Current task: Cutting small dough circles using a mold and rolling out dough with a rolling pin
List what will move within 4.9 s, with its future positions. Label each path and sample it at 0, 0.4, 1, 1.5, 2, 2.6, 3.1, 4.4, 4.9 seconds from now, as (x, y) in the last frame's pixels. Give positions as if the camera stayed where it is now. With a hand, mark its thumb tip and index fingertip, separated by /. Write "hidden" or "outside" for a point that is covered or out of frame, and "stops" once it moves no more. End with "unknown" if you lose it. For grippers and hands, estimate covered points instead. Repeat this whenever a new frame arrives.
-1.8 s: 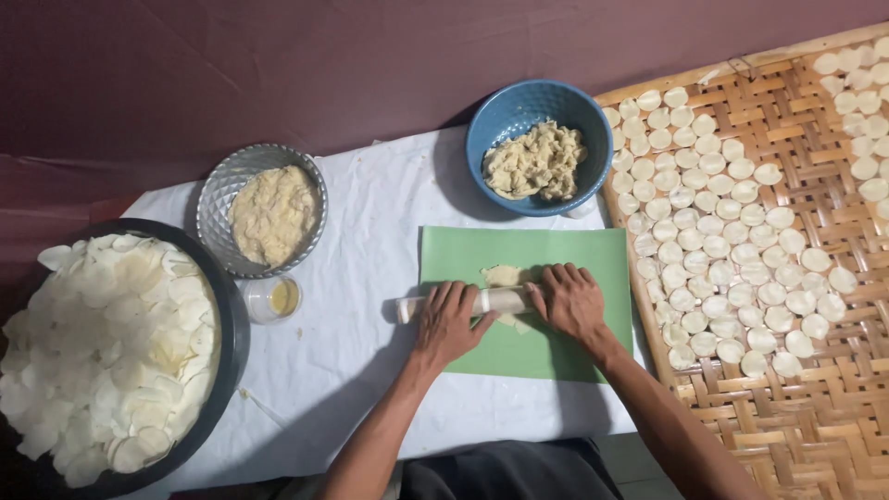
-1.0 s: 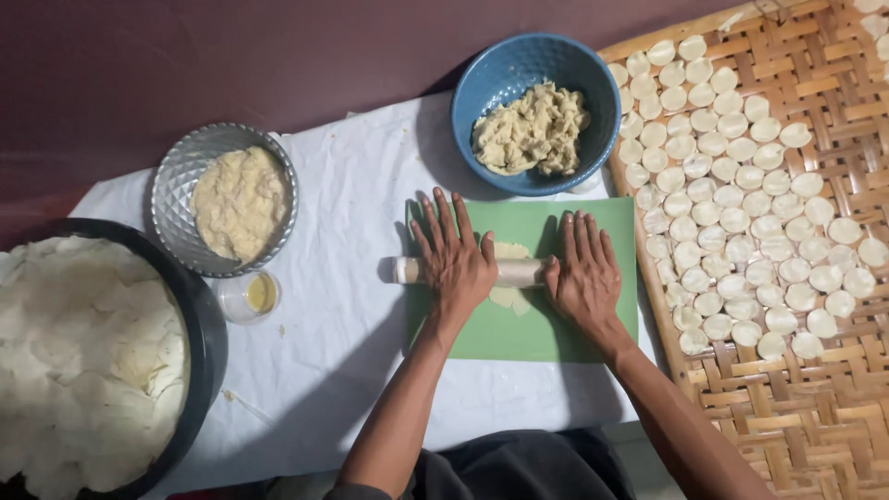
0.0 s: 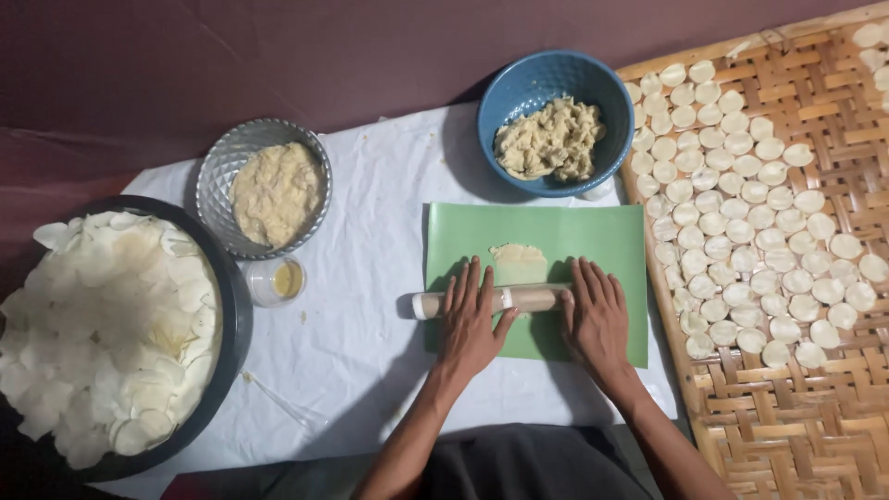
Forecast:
rolling pin with white ends: (506, 299) (505, 317) (525, 292) (528, 251) (540, 285) (529, 250) (527, 257) (516, 271) (523, 285)
green plastic mat: (536, 281) (544, 285) (531, 312) (539, 311) (546, 328) (549, 319) (551, 325) (534, 307) (532, 314)
flattened dough sheet: (520, 276) (520, 276) (515, 307) (524, 293) (532, 313) (529, 302) (528, 310) (514, 303) (519, 307)
left hand: (515, 308)/(489, 268) (499, 337)/(500, 305) (519, 299)/(500, 267) (525, 221)/(488, 180) (532, 284)/(507, 247) (521, 209)/(488, 172) (512, 221)/(486, 184) (490, 231)/(447, 206) (508, 262)/(474, 230)
right hand: (563, 291)/(574, 260) (575, 231)/(567, 211) (547, 298)/(566, 260) (544, 231)/(568, 206) (557, 274)/(566, 249) (547, 202)/(562, 193) (539, 218)/(558, 198) (521, 222)/(548, 186) (536, 255)/(546, 220)

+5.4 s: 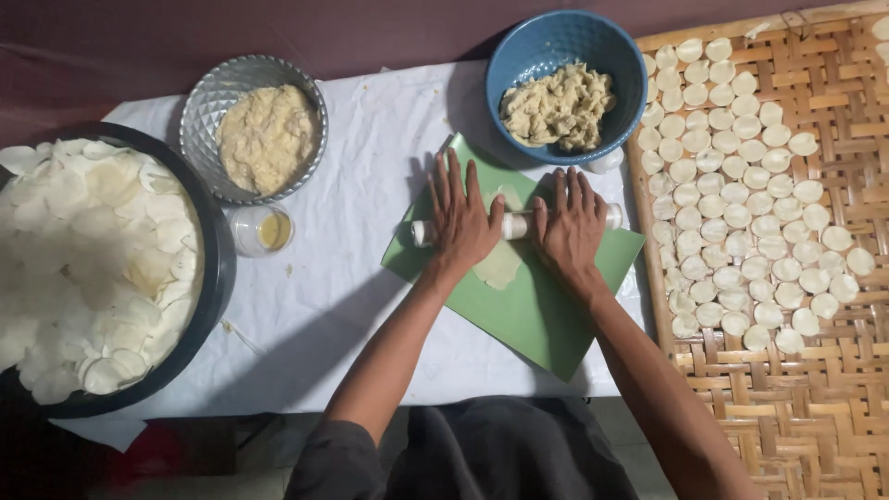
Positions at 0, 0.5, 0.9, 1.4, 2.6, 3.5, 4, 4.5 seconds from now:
rolling pin with white ends: (515, 225) (517, 233) (512, 219) (523, 257) (433, 205) (439, 210) (440, 208) (448, 210)
flattened dough sheet: (501, 244) (499, 235) (495, 223) (507, 222) (512, 234) stops
small pinch of dough: hidden hidden hidden hidden hidden (565, 204) (546, 214) (551, 217)
left hand: (500, 196)/(470, 163) (490, 195)/(455, 160) (484, 186)/(451, 148) (494, 288)/(489, 245) (437, 246)/(422, 226) (441, 251)/(428, 232) (441, 249)/(426, 230) (472, 272)/(438, 232)
right hand: (535, 198)/(559, 169) (525, 196)/(550, 176) (519, 182)/(538, 156) (587, 250)/(619, 214) (558, 122)/(567, 117) (565, 204)/(568, 196) (548, 228)/(545, 215) (563, 229)/(566, 209)

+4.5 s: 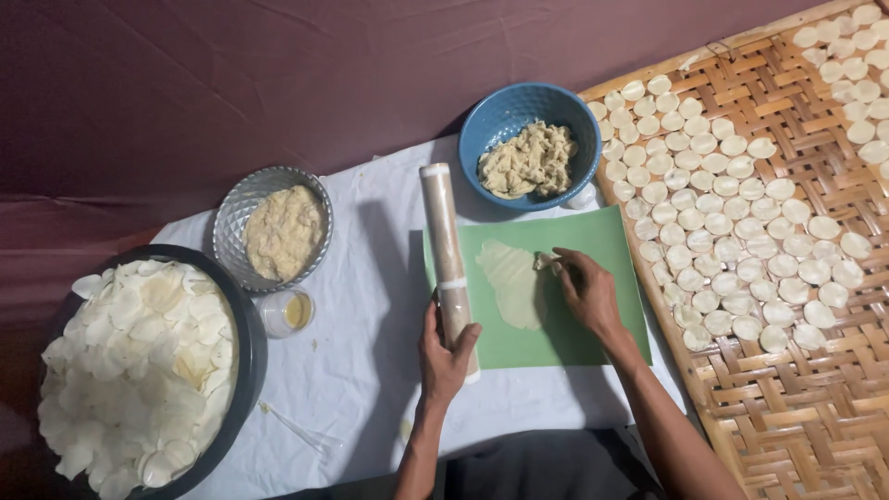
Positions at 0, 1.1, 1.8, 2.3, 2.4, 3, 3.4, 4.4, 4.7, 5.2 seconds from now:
rolling pin with white ends: (450, 275) (517, 271) (522, 267) (514, 270) (515, 275) (519, 278) (523, 282) (521, 291) (521, 299) (530, 301)
left hand: (483, 327)/(445, 296) (512, 284)/(501, 243) (513, 257)/(493, 227) (499, 222)/(465, 196) (500, 237)/(468, 210) (509, 261)/(485, 224) (510, 266)/(489, 232) (514, 273)/(484, 247) (519, 278)/(484, 251) (515, 265)/(472, 242)
right hand: (557, 270)/(555, 252) (568, 233)/(575, 241) (563, 262)/(577, 251) (553, 222)/(569, 225) (557, 240)/(572, 235) (562, 268)/(578, 259) (561, 264)/(576, 262) (558, 241)/(571, 249) (559, 247)/(572, 254) (558, 259)/(584, 226)

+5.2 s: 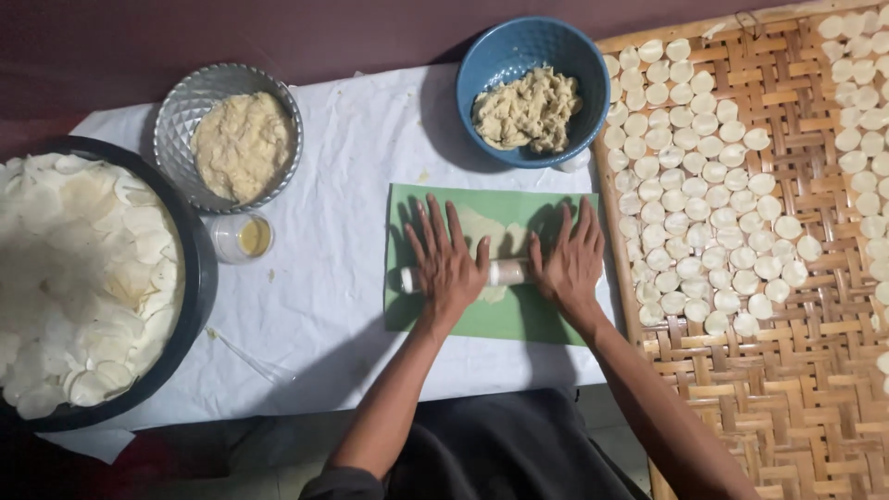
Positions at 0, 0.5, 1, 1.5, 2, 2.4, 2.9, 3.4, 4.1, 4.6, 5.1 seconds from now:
rolling pin with white ends: (495, 274) (495, 280) (495, 287) (421, 275) (414, 275) (414, 276) (418, 261) (409, 259) (494, 263) (497, 274) (497, 248)
flattened dough sheet: (492, 250) (489, 248) (493, 252) (493, 252) (493, 252) (493, 252) (493, 252) (493, 252) (493, 252) (493, 252) (493, 230)
small pinch of dough: hidden hidden hidden hidden hidden (584, 105) (538, 255) (520, 273) (521, 272) hidden hidden
left hand: (487, 236)/(448, 203) (489, 254)/(453, 223) (491, 309)/(475, 278) (435, 299)/(424, 306) (428, 298)/(424, 298) (429, 297)/(422, 300) (437, 277)/(427, 286) (430, 270)/(422, 281) (479, 307)/(459, 279) (478, 296)/(486, 269) (493, 222)/(465, 183)
right hand: (532, 236)/(565, 207) (525, 255)/(557, 215) (557, 234)/(575, 212) (567, 119)/(576, 93) (565, 117)/(572, 112) (591, 123)/(583, 96) (541, 254)/(540, 251) (524, 282)/(523, 277) (584, 294)/(597, 274) (549, 236)/(556, 235) (553, 211)/(573, 179)

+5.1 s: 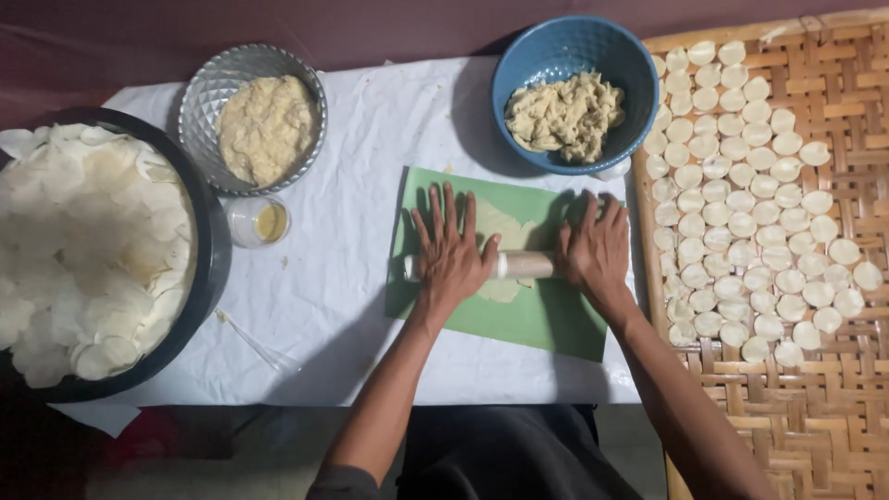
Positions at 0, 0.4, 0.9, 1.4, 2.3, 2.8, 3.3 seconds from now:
rolling pin with white ends: (503, 264) (501, 262) (498, 276) (501, 283) (446, 267) (440, 264) (432, 272)
green plastic mat: (503, 258) (503, 258) (503, 258) (503, 258) (520, 249) stops
left hand: (498, 238)/(471, 195) (484, 238)/(466, 196) (483, 244)/(461, 211) (491, 254)/(466, 220) (460, 296)/(437, 288) (451, 291)/(446, 290) (446, 297)/(440, 301)
right hand: (564, 226)/(587, 193) (549, 225)/(583, 178) (542, 242)/(575, 199) (548, 255)/(577, 215) (605, 288)/(640, 274) (594, 134)/(599, 154) (600, 140)/(608, 158)

